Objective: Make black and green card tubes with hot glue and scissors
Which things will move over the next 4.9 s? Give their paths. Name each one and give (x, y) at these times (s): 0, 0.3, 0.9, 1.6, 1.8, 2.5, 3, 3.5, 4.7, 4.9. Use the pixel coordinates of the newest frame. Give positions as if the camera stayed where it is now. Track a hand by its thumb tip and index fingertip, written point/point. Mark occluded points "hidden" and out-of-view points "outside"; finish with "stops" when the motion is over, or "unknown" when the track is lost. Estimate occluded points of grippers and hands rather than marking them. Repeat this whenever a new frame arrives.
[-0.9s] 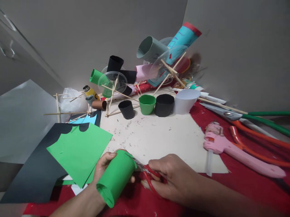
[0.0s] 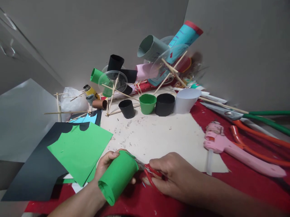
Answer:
green card tube: (118, 177) (117, 176) (119, 177) (118, 176) (117, 167) (133, 163) (137, 186) (139, 189) (94, 173) (99, 177)
small red-handled scissors: (147, 169) (147, 168) (147, 168) (148, 160) (153, 155) (149, 192) (156, 210) outside (153, 165) (155, 161)
left hand: (118, 154)/(124, 154) (118, 154)/(123, 154) (119, 155)/(124, 155) (118, 153)/(126, 155) (118, 146)/(126, 150) (126, 146)/(130, 150) (130, 151)/(142, 165) (134, 160)/(143, 164) (96, 146)/(113, 138) (101, 150)/(114, 146)
right hand: (150, 177)/(164, 182) (150, 176)/(163, 182) (150, 175)/(162, 182) (147, 171)/(164, 176) (142, 164)/(164, 169) outside/(152, 198) (153, 216)/(164, 214) outside (153, 162)/(154, 192) (154, 170)/(154, 184)

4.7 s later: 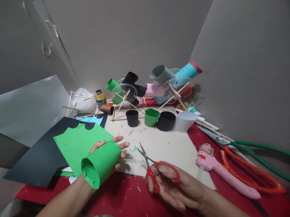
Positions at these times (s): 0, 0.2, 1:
green card tube: (101, 164) (106, 168) (117, 180)
left hand: (106, 141)/(121, 138) (111, 145)/(122, 144) (121, 152)/(135, 151)
right hand: (155, 163)/(151, 190) (156, 168)/(153, 183) (149, 167)/(153, 187)

